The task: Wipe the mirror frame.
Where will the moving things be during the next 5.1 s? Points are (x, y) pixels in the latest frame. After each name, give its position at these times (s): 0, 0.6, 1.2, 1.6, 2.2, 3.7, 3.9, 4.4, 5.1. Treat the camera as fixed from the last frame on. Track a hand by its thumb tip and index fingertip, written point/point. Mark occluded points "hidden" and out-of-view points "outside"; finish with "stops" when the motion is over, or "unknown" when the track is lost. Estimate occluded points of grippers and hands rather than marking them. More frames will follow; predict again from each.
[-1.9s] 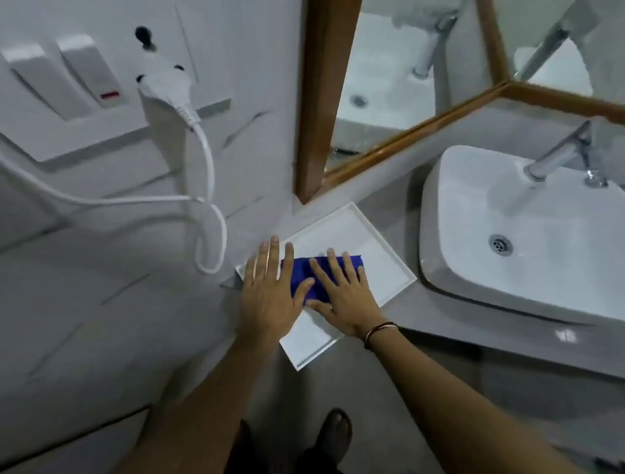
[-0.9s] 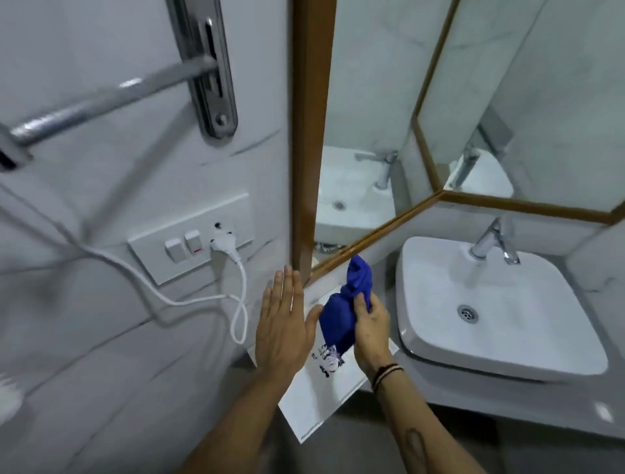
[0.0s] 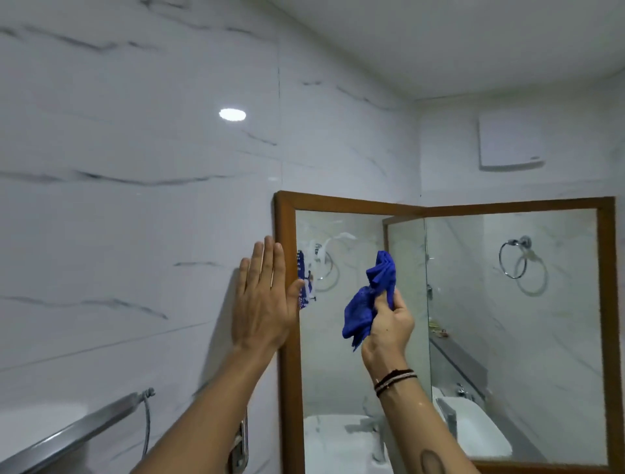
blue cloth: (370, 300) (332, 235) (346, 236) (345, 236) (321, 231) (317, 235) (317, 276) (315, 287) (315, 293)
left hand: (301, 279)/(274, 244) (292, 232)/(272, 196) (289, 234)/(272, 200) (289, 235)/(271, 201) stops
right hand: (378, 296)/(378, 282) (329, 233)/(340, 215) (341, 230)/(357, 215) (342, 231)/(358, 217) (311, 239)/(325, 210) (310, 241)/(327, 212) (307, 291)/(324, 253) (303, 289)/(318, 257) (306, 286)/(318, 257)

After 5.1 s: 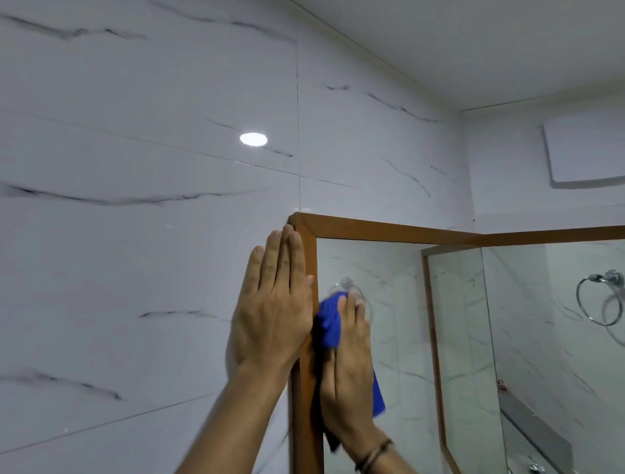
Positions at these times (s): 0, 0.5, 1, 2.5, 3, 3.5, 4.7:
blue cloth: (345, 352) (341, 292) (397, 273) (328, 302) (333, 412) (330, 331) (335, 444)
left hand: (309, 273)/(287, 231) (305, 272)/(285, 231) (306, 276)/(286, 234) (303, 288)/(285, 247) (304, 316)/(286, 274) (304, 368)/(286, 325) outside/(284, 445)
right hand: (332, 342)/(347, 301) (336, 270)/(357, 235) (421, 246)/(438, 249) (326, 275)/(335, 235) (335, 387)/(340, 341) (332, 309)/(345, 270) (337, 437)/(348, 388)

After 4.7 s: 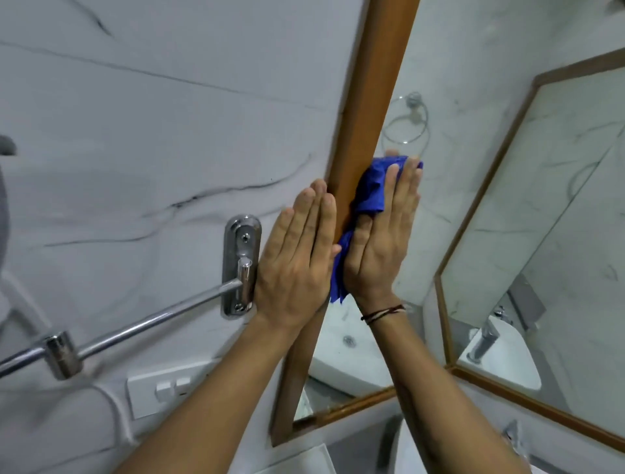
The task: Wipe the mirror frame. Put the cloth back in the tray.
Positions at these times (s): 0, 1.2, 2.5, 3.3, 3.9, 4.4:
blue cloth: (369, 213) (324, 360) (329, 400) (323, 350) (303, 433) outside
left hand: (330, 235)/(316, 194) (291, 376)/(281, 346) (289, 385)/(274, 361) (285, 388)/(275, 363) (284, 414)/(276, 384) outside
right hand: (374, 207)/(404, 164) (318, 358)/(343, 342) (345, 401)/(354, 390) (313, 359)/(340, 333) (301, 459)/(303, 418) outside

